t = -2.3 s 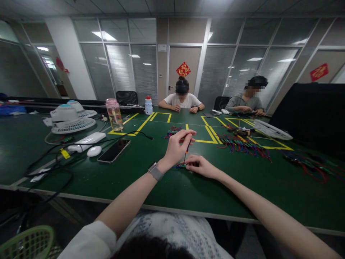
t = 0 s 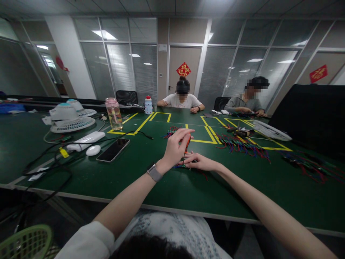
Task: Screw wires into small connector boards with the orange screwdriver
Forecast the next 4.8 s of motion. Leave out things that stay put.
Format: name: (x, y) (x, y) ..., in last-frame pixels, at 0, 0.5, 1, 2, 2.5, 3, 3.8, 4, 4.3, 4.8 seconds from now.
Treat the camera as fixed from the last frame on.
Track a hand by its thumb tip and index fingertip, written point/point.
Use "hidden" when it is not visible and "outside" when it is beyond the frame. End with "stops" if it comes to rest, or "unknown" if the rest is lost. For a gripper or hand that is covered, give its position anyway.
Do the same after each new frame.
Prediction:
right hand: (185, 167)/(179, 165) (184, 169)/(180, 166) stops

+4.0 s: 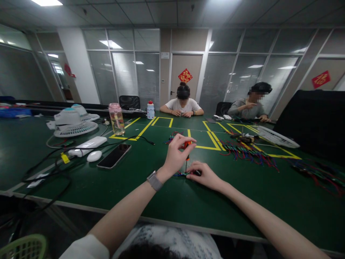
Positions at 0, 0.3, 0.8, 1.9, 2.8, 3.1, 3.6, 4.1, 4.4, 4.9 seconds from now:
left hand: (194, 144)/(197, 142) (190, 141)/(196, 135) (192, 142)/(196, 140) (196, 145)/(199, 141) (192, 142)/(198, 140) (195, 144)/(197, 140) (196, 144)/(199, 140) (194, 143)/(198, 139) (191, 141)/(197, 138) (190, 141)/(196, 136)
right hand: (186, 177)/(185, 175) (186, 176)/(185, 174) (186, 177)/(185, 175) (186, 179)/(179, 172) (187, 179)/(178, 171) stops

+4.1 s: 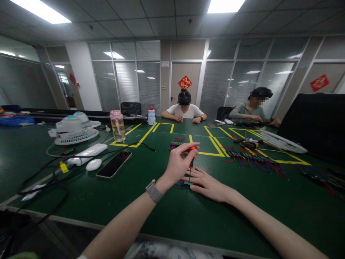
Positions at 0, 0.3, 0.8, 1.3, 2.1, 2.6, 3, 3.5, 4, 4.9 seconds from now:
left hand: (197, 150)/(201, 145) (194, 148)/(201, 144) (193, 147)/(199, 142) (193, 147)/(199, 143) (193, 148)/(197, 146) (192, 147)/(198, 143) (193, 148)/(199, 144) (195, 148)/(199, 143) (197, 150)/(199, 146) (185, 155)/(191, 144)

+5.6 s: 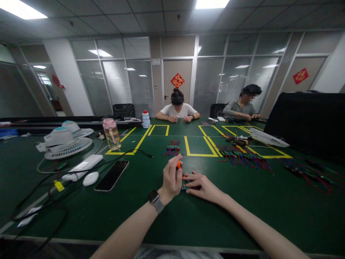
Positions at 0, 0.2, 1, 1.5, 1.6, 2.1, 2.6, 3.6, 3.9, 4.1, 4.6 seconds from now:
orange screwdriver: (180, 169) (181, 169) (182, 165) (183, 165) (183, 165) (186, 165) (185, 168) stops
left hand: (179, 169)/(180, 156) (179, 169)/(181, 157) (178, 163)/(181, 150) (185, 157)/(188, 151) (187, 158)/(188, 154) (187, 159)/(191, 152) (187, 158)/(190, 152) (190, 161)/(194, 153) (189, 160)/(193, 153) (191, 161)/(194, 157) (193, 162)/(194, 159)

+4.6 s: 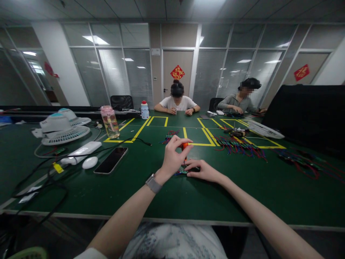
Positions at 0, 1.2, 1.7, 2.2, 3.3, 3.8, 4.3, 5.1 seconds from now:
left hand: (191, 145)/(193, 143) (190, 144)/(192, 139) (190, 144)/(192, 138) (184, 141)/(191, 138) (187, 141)/(193, 140) (187, 144)/(193, 137) stops
right hand: (187, 176)/(183, 172) (190, 169)/(188, 172) unknown

